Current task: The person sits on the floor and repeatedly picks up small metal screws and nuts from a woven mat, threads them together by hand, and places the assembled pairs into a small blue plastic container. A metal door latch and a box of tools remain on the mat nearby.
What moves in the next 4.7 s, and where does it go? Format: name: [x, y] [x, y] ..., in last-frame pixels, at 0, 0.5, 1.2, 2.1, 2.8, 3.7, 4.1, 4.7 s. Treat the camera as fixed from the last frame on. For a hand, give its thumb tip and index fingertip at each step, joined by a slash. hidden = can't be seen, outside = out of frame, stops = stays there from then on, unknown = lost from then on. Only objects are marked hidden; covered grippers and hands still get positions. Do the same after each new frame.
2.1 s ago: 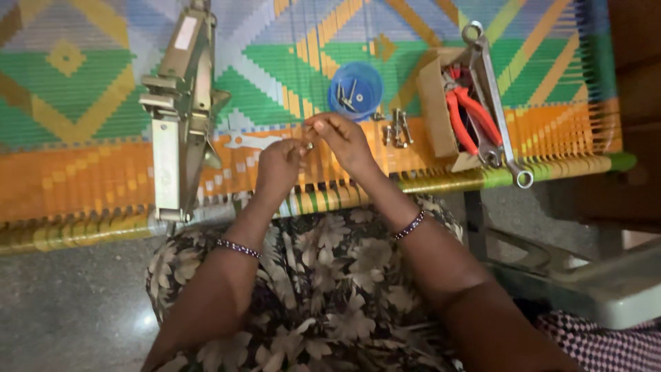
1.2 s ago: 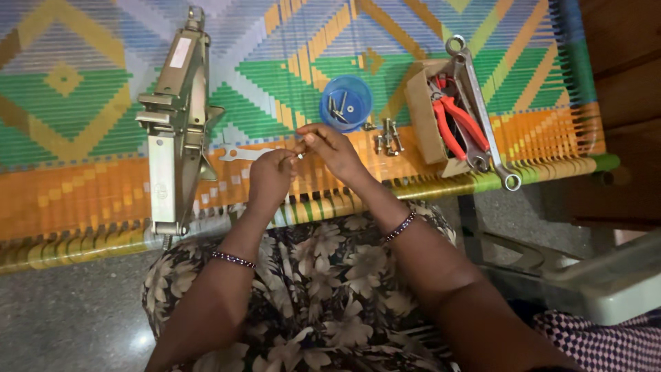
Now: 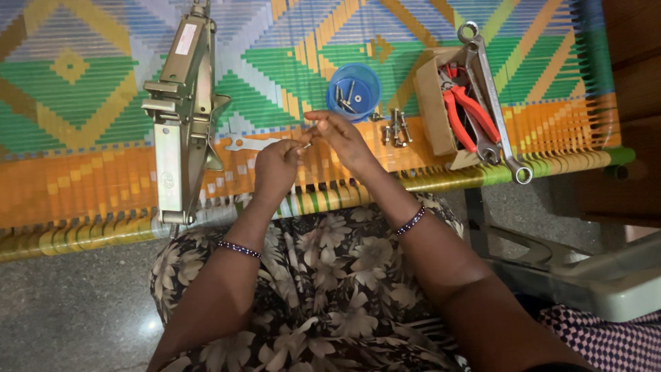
small steel bolt with nut: [305, 147] [307, 145] [303, 145] [303, 145] [360, 106] stops
short steel bolt with nut: [377, 117] [377, 117] [377, 117] [377, 117] [377, 117] [324, 143] [315, 143] [314, 154]
left hand: [297, 148]/[301, 146] [299, 149]/[301, 144] [297, 147]/[298, 145] [293, 148]/[294, 141] [293, 147]/[289, 126] [307, 151]/[303, 134] [309, 148]/[306, 143] [307, 147]/[308, 147]
right hand: [321, 122]/[306, 117] [322, 119]/[312, 120] [317, 131]/[311, 120] [305, 152]/[300, 144] [393, 86]/[394, 82] [327, 148]/[327, 142] [322, 139]/[318, 140] [330, 129]/[321, 130]

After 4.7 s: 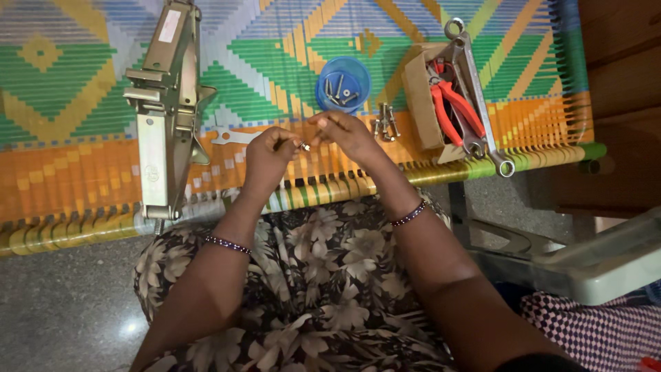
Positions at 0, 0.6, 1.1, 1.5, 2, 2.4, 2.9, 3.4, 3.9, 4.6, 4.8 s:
short steel bolt with nut: [304, 147] [300, 139] [293, 137] [296, 142] [304, 143] [312, 141] [300, 126] [300, 135] stops
right hand: [320, 121]/[310, 123] [303, 147]/[303, 135] [297, 142]/[298, 134] [303, 136]/[304, 140] [315, 134]/[310, 130] [319, 132]/[315, 137] [319, 114]/[309, 119] [312, 121]/[303, 133] stops

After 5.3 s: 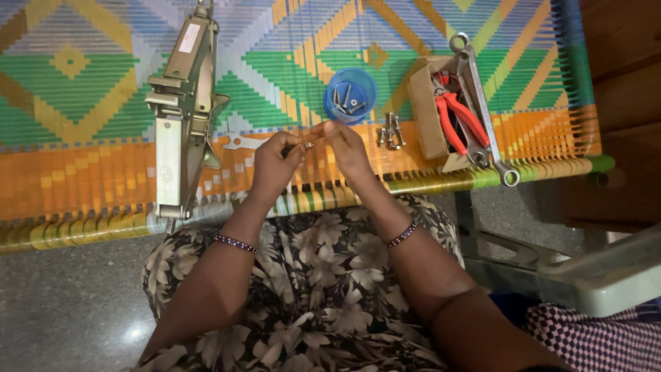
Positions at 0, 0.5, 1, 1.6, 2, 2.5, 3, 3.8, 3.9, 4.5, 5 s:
right hand: [328, 123]/[313, 132] [331, 123]/[314, 129] [324, 127]/[310, 136] [322, 127]/[311, 143] [323, 129]/[315, 148] [320, 127]/[316, 148] [317, 132]/[311, 144] [323, 127]/[311, 139] [328, 122]/[313, 135] [328, 120]/[310, 123] [325, 126]/[311, 136]

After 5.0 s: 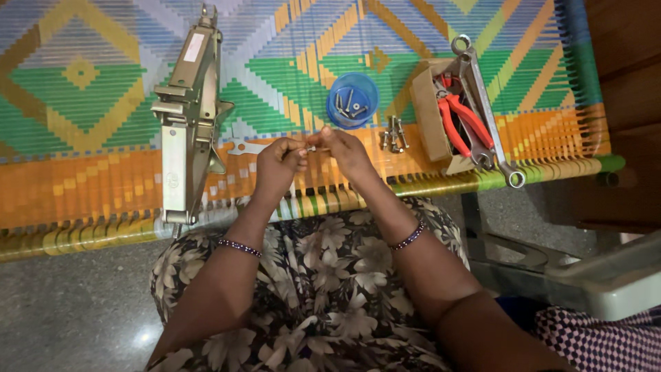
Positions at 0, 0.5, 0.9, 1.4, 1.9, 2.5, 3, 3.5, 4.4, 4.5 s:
short steel bolt with nut: [311, 149] [308, 150] [309, 149] [306, 150] [307, 147] [356, 107] [361, 97] stops
medium steel bolt with nut: [384, 139] [384, 139] [384, 139] [384, 139] [384, 139] hidden hidden [323, 157] [312, 158] [314, 157]
left hand: [301, 150]/[304, 147] [299, 149]/[303, 146] [302, 149]/[303, 146] [301, 150]/[304, 146] [305, 150]/[306, 148] [306, 143]/[293, 110] [299, 147]/[290, 115] [316, 170]/[320, 149] [307, 163]/[308, 152] [307, 162]/[308, 151]
right hand: [327, 130]/[314, 139] [329, 129]/[317, 147] [327, 131]/[319, 157] [331, 126]/[317, 149] [314, 150]/[315, 145] [366, 108]/[370, 100] [383, 135]/[393, 139] [327, 163]/[328, 159] [338, 125]/[331, 140] [336, 129]/[329, 142]

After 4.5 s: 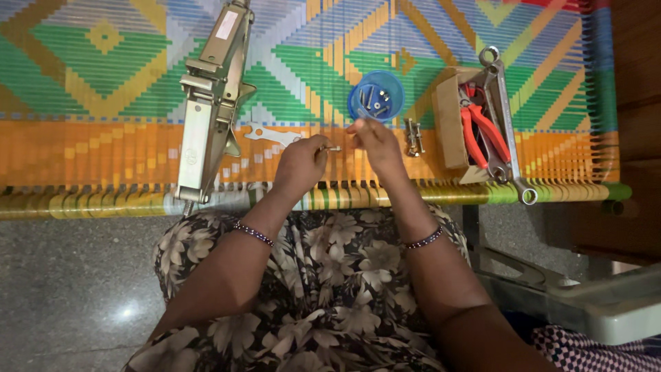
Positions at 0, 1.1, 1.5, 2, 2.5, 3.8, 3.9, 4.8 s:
right hand: [358, 123]/[349, 135] [349, 129]/[339, 148] [348, 129]/[338, 147] [344, 131]/[336, 136] [349, 127]/[339, 132] [348, 127]/[339, 145] [349, 127]/[341, 149] [349, 127]/[342, 132]

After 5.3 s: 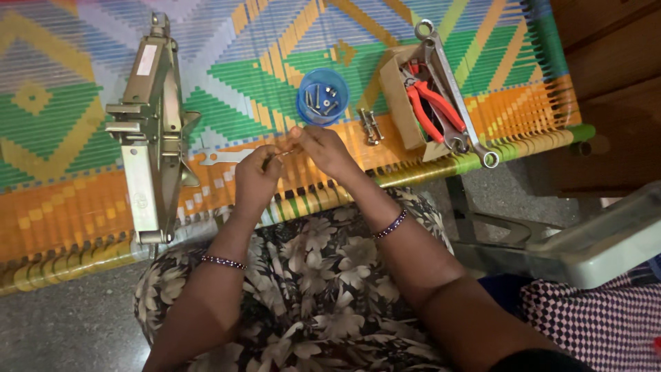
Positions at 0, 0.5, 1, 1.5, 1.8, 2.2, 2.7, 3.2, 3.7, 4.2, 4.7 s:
medium steel bolt with nut: [284, 153] [281, 155] [281, 153] [277, 153] [309, 110] [326, 101] stops
long steel bolt with nut: [366, 123] [366, 123] [366, 123] [366, 123] [366, 123] [366, 123] [348, 123] [300, 167] [288, 157] [283, 159] [282, 156]
left hand: [278, 160]/[277, 151] [275, 158]/[277, 150] [275, 157]/[276, 151] [278, 157]/[273, 142] [277, 155]/[261, 119] [278, 156]/[262, 124] [278, 157]/[273, 131] [286, 168]/[288, 156] [275, 162]/[272, 154] stops
right hand: [295, 130]/[291, 147] [290, 134]/[288, 144] [286, 149]/[295, 151] [285, 152]/[285, 146] [311, 116]/[315, 105] [370, 112]/[375, 107] [349, 129]/[356, 127] [301, 161]/[300, 164] [304, 153]/[301, 149] [292, 156]/[293, 153] [289, 151]/[294, 154]

